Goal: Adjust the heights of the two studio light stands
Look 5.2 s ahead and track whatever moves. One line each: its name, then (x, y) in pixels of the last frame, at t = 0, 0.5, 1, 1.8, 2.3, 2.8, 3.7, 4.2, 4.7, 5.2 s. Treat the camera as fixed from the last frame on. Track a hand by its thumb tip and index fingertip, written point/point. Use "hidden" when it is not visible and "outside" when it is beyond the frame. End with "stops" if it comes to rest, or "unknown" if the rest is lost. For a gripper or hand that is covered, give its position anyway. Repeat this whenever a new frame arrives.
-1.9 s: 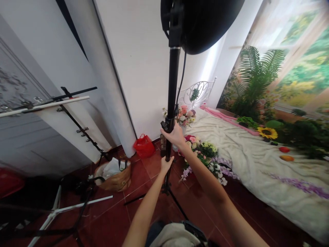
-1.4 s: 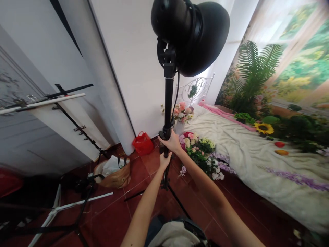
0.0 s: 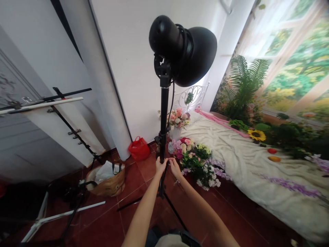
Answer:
light stand with black dome reflector lamp: (164, 110) (165, 110) (165, 109) (165, 109) (164, 109) (163, 110) (170, 111) outside stops
left hand: (167, 159)/(165, 159) (167, 159)/(165, 159) (166, 160)/(165, 160) (166, 161)/(165, 161) (166, 160)/(165, 161) (167, 160)/(165, 161) (170, 163)/(167, 162) outside outside outside
right hand: (171, 160)/(168, 160) (170, 154)/(168, 156) (166, 154)/(166, 157) (170, 159)/(167, 160) (170, 160)/(169, 159) (167, 158)/(169, 163) (174, 160)/(174, 170) unknown

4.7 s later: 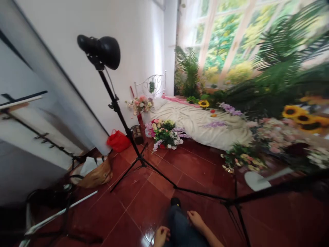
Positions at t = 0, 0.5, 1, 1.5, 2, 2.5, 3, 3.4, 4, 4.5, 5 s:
light stand with black LED light with red label: (288, 187) (288, 187) (288, 187) outside outside outside outside outside outside outside outside
left hand: (171, 225)/(168, 230) (193, 223)/(190, 226) (294, 212)/(282, 209) outside outside outside outside outside outside outside outside

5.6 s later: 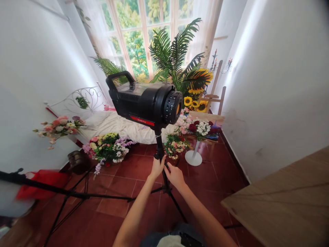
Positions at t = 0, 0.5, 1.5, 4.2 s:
left hand: (165, 157)/(165, 154) (165, 157)/(166, 156) (166, 157)/(166, 156) outside
right hand: (165, 167)/(167, 168) (167, 165)/(165, 173) (165, 168)/(168, 171) (31, 170)/(39, 173)

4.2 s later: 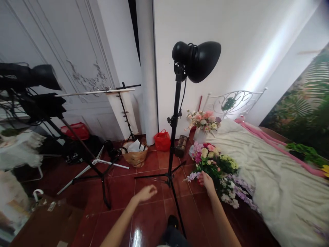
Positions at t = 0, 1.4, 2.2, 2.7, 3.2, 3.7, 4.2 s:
light stand with black dome reflector lamp: (177, 102) (178, 101) (180, 102) (180, 101) (179, 100) (179, 109) (176, 122)
left hand: (157, 192)/(157, 191) (175, 123)/(174, 125) (175, 123)/(174, 124) (175, 123)/(174, 123) (175, 123)/(174, 124) (174, 128)/(173, 129) (173, 137)/(173, 135)

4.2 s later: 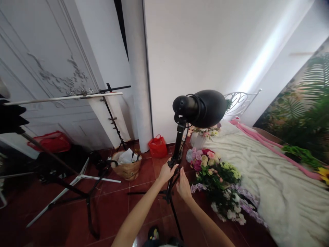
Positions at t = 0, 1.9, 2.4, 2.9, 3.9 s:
right hand: (180, 183)/(181, 170) (170, 162)/(171, 161) (184, 168)/(182, 166) (180, 166)/(180, 168) unknown

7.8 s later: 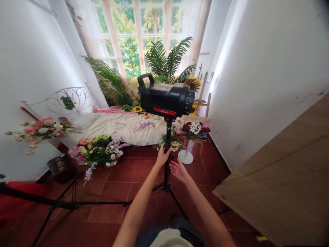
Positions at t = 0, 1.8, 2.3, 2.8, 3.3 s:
left hand: (172, 152)/(169, 147) (177, 146)/(174, 146) (177, 146)/(175, 146) (177, 145)/(175, 145) (172, 143)/(171, 143)
right hand: (177, 162)/(173, 165) (176, 160)/(179, 158) (177, 165)/(173, 160) (171, 152)/(176, 142) (168, 142)/(169, 141)

